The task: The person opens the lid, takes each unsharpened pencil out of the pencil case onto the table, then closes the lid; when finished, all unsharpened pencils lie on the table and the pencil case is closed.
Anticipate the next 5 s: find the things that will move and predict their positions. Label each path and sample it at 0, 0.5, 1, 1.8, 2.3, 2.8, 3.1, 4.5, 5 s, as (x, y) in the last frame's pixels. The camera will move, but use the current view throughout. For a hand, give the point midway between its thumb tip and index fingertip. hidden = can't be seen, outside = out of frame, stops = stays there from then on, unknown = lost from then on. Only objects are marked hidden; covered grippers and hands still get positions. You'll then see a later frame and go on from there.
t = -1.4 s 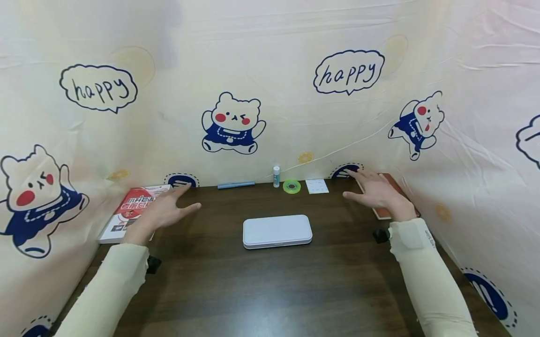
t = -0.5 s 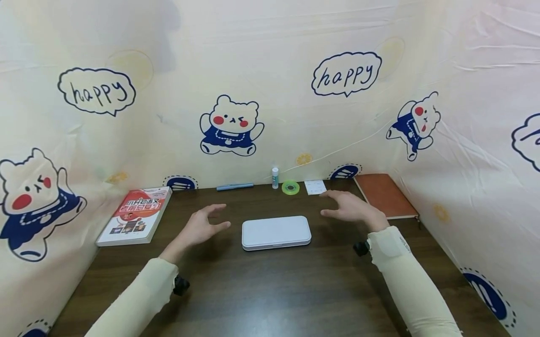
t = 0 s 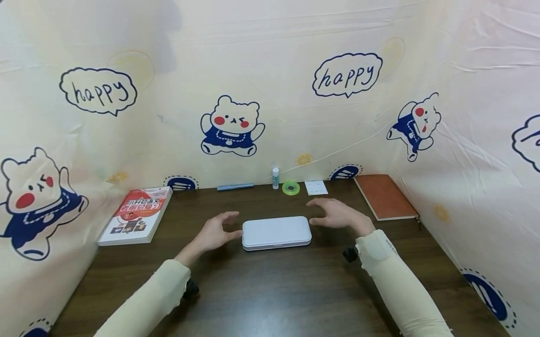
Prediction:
left hand: (231, 223) (241, 232) (245, 233) (246, 233) (247, 234) (246, 233) (245, 232) (241, 229) (237, 226)
right hand: (300, 213) (289, 225) (282, 232) (277, 234) (277, 233) (278, 232) (279, 229) (296, 207) (291, 219)

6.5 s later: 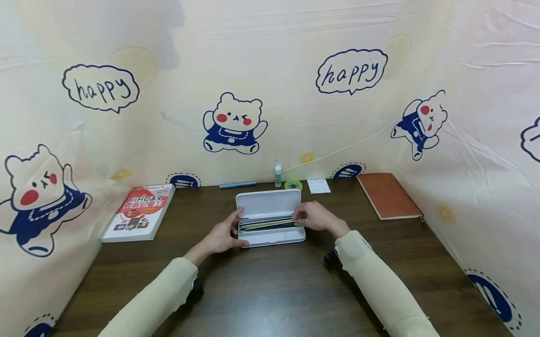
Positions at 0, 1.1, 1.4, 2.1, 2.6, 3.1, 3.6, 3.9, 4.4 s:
dark unsharpened pencil: (271, 221) (315, 210) (324, 211) (330, 218) stops
right hand: (287, 222) (328, 209) (338, 211) (341, 217) (338, 213) (319, 212) (294, 219) (285, 225) (280, 227)

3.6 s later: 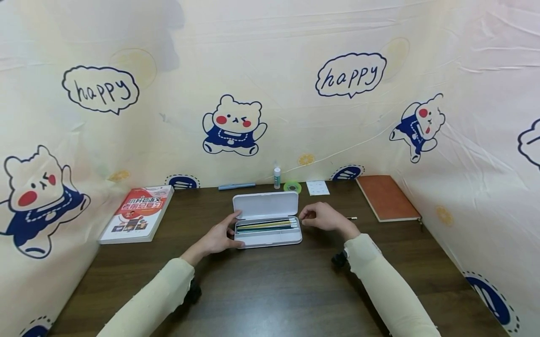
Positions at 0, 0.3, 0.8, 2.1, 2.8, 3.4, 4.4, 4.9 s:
dark unsharpened pencil: hidden hidden (266, 225) (278, 223) (312, 217) (329, 222) stops
right hand: (293, 221) (284, 226) (280, 229) (293, 221) (325, 216) (340, 221) (336, 219) (319, 216)

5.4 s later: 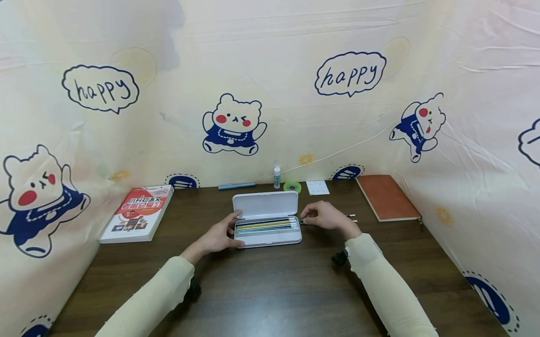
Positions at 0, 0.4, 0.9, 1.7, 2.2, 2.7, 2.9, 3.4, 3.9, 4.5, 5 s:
dark unsharpened pencil: hidden hidden hidden (265, 227) (272, 223) (297, 217) (307, 215) (327, 220) (328, 225) stops
right hand: (294, 220) (283, 225) (281, 229) (280, 228) (288, 222) (310, 215) (320, 215) (339, 220) (339, 223) (334, 221) (315, 218)

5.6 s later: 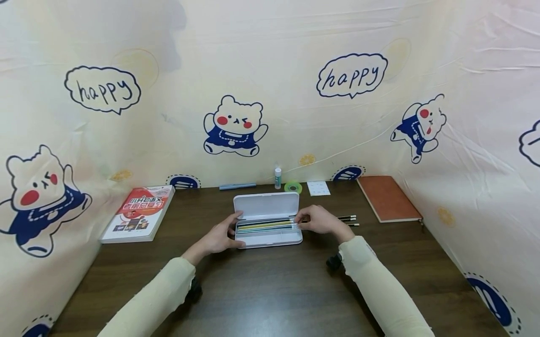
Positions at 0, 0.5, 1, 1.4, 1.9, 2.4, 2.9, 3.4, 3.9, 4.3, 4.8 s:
teal unsharpened pencil: (266, 228) (266, 228) (266, 228) (266, 227) (267, 226) (277, 223) (301, 218) (320, 220) (329, 226) stops
right hand: (289, 225) (284, 228) (283, 230) (283, 230) (283, 229) (291, 223) (312, 217) (333, 219) (343, 224) stops

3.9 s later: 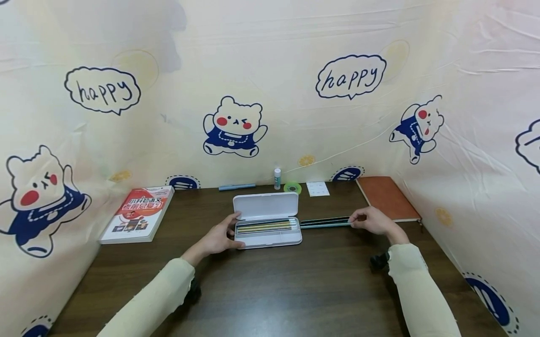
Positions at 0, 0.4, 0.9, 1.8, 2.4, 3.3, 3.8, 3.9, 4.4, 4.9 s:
pink unsharpened pencil: hidden hidden hidden hidden (266, 231) (266, 230) (271, 227) (276, 225) (298, 221) (321, 220)
right hand: (342, 224) (343, 225) (341, 225) (299, 221) (283, 230) (281, 230) (287, 225) (290, 223) (312, 220) (336, 222)

